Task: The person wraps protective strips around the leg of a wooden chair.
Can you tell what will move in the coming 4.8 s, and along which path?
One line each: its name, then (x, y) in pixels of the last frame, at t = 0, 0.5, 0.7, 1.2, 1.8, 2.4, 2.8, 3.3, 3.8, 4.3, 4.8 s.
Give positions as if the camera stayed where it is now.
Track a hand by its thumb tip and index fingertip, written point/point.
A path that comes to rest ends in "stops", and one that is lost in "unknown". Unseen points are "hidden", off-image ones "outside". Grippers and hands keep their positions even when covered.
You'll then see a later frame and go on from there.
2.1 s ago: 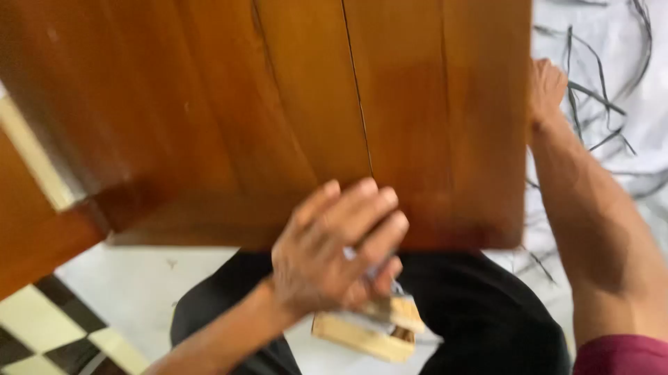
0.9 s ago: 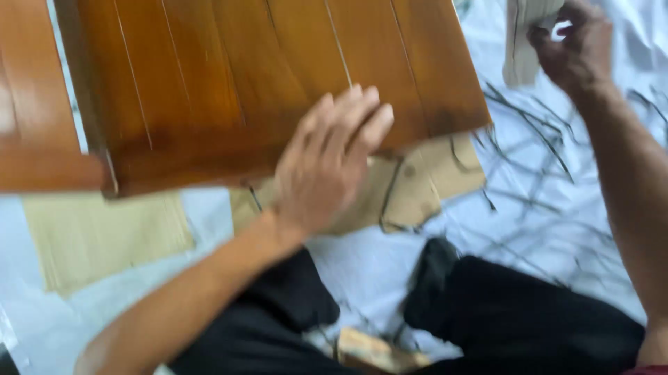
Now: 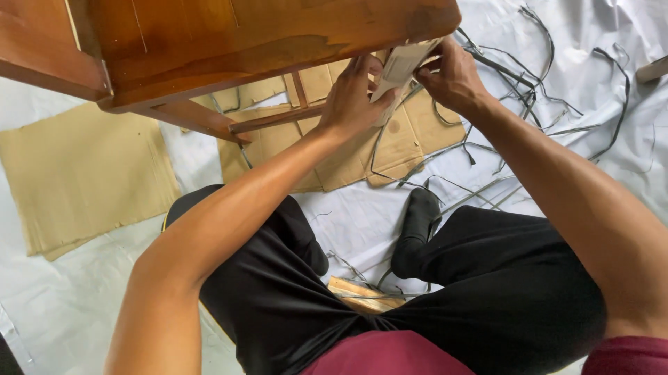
folded cardboard strip: (400, 71) (392, 81) (391, 76) (390, 81) (392, 87) (390, 80) (382, 77) (385, 87) stops
short black plastic string: (374, 161) (374, 161) (374, 161) (374, 161) (394, 130) (491, 112) (435, 53) hidden hidden hidden hidden
left hand: (396, 92)/(379, 68) (387, 71)/(377, 63) (389, 73)/(373, 47) (397, 71)/(388, 37) (393, 83)/(385, 52) (390, 74)/(381, 42) (374, 66)/(367, 48) (391, 80)/(381, 53) (387, 79)/(388, 41) (404, 61)/(395, 38) (402, 66)/(402, 55)
right hand: (414, 70)/(421, 47) (402, 69)/(411, 31) (400, 62)/(412, 33) (397, 68)/(406, 37) (382, 172)/(389, 143) (479, 124)/(486, 112) (425, 80)/(435, 53) (390, 65)/(401, 39) (390, 73)/(399, 53) stops

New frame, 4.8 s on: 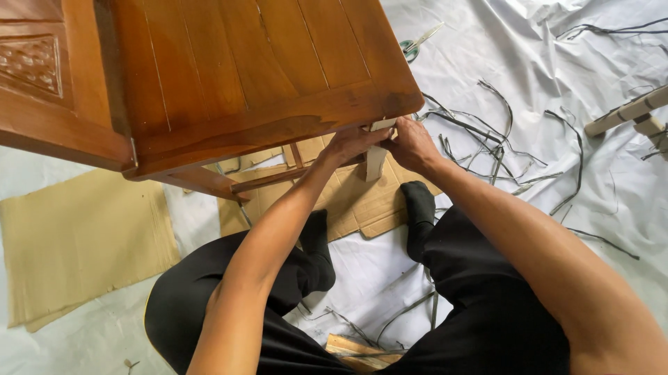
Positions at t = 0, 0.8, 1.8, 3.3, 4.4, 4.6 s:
folded cardboard strip: (377, 150) (376, 149) (378, 149) (429, 138) (450, 128) (441, 133)
short black plastic string: hidden hidden hidden (540, 193) (519, 190) (519, 190)
black plastic string: hidden hidden hidden (505, 172) (513, 151) (513, 159)
left hand: (389, 132)/(388, 123) (390, 130)/(387, 118) (390, 130)/(388, 120) (402, 135)/(392, 115) (416, 150)/(414, 128) (405, 149)/(405, 130)
right hand: (376, 140)/(382, 122) (379, 140)/(388, 132) (378, 141)/(397, 141) (540, 191)/(538, 191) (497, 172)/(501, 158) (493, 177)/(495, 173)

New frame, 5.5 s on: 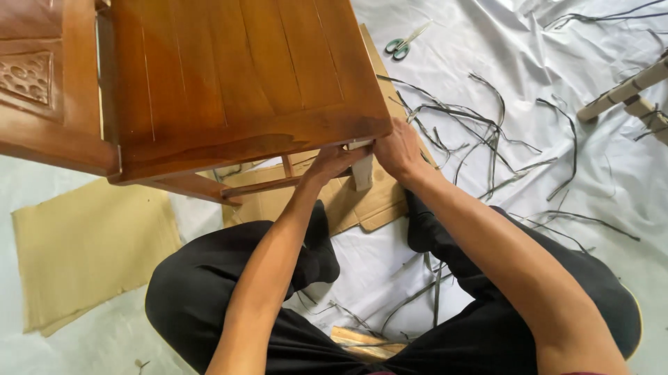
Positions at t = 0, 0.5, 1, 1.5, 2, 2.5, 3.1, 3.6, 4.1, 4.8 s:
folded cardboard strip: (362, 167) (361, 158) (362, 156) (363, 136) stops
black plastic string: (441, 163) (388, 177) (385, 176) (382, 140) (348, 128) (354, 136) (355, 141) (354, 141) (350, 119) (349, 112)
left hand: (368, 149)/(364, 131) (371, 141)/(369, 131) (350, 140)/(351, 126) (331, 123)/(333, 120) (343, 134)/(342, 130) (353, 139)/(349, 131) (354, 147)/(353, 134) (340, 157)/(344, 155) (351, 146)/(354, 139) (357, 127)/(354, 123)
right hand: (380, 127)/(376, 119) (375, 133)/(371, 138) (369, 133)/(366, 128) (367, 131)/(364, 120) (369, 125)/(377, 121) (370, 135)/(363, 123) (372, 134)/(367, 125) (372, 140)/(367, 136) (362, 123)/(357, 116) (365, 131)/(355, 119)

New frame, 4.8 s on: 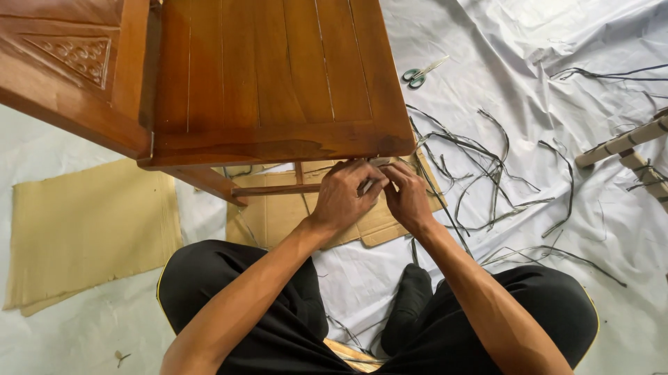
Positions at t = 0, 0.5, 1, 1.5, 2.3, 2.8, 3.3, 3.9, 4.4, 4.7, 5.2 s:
left hand: (382, 184)/(379, 178) (371, 177)/(376, 160) (374, 170)/(370, 176) (370, 171)/(365, 178) (353, 151)/(353, 156) (353, 154)/(355, 157) (355, 156)/(358, 157) (370, 162)/(366, 165) (369, 162)/(372, 168) (367, 165)/(371, 171) (366, 165)/(368, 175)
right hand: (386, 182)/(377, 170) (386, 180)/(380, 171) (382, 181)/(383, 176) (380, 182)/(383, 176) (393, 169)/(397, 171) (378, 169)/(382, 170) (387, 171)/(388, 172) (386, 169)/(385, 170) (374, 172)/(368, 181) (370, 176)/(363, 186) (371, 178)/(368, 179)

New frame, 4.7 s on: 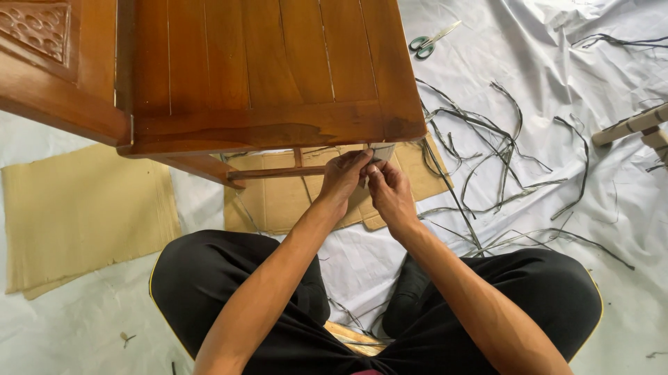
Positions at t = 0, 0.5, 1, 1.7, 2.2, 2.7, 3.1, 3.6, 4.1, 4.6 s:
left hand: (368, 153)/(372, 159) (367, 153)/(369, 164) (366, 155)/(368, 159) (366, 157)/(361, 156) (366, 158)/(363, 157) (361, 155)/(358, 154) (353, 164)/(351, 156) (343, 162)/(342, 160) (339, 163)/(338, 162) (349, 134)/(351, 128)
right hand: (372, 165)/(364, 176) (372, 167)/(369, 167) (379, 158)/(373, 163) (376, 157)/(372, 160) (376, 157)/(370, 162) (383, 158)/(378, 168) (416, 177)/(417, 176) (414, 178)/(416, 174) (413, 184)/(420, 180) (381, 120)/(382, 107)

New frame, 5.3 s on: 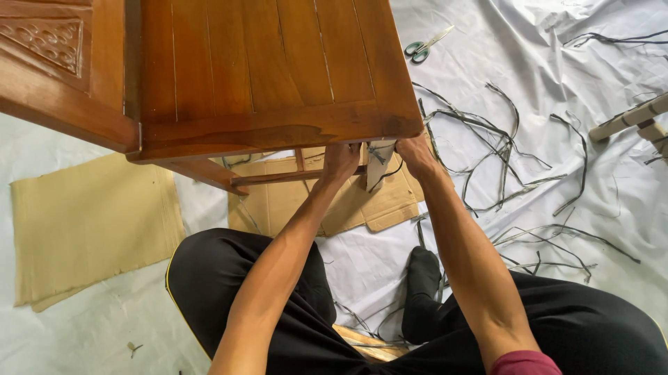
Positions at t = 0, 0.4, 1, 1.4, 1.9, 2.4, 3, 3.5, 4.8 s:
black plastic string: (395, 170) (397, 148) (356, 152) (355, 154) (357, 157) (357, 159) (361, 177) (362, 175) (365, 169)
left hand: (357, 138)/(362, 133) (352, 141)/(351, 142) (356, 157)/(353, 159) (350, 162)/(350, 163) (350, 166)/(349, 168) (348, 169)/(348, 169) (360, 182)/(361, 178) (366, 180)/(363, 180) (368, 160)/(363, 172)
right hand: (388, 131)/(387, 123) (400, 131)/(402, 132) (394, 160)/(392, 153) (393, 170)/(388, 161) (378, 174)/(375, 165) (374, 178)/(373, 172) (368, 175)/(365, 165) (368, 177)/(362, 165) (369, 175)/(371, 172)

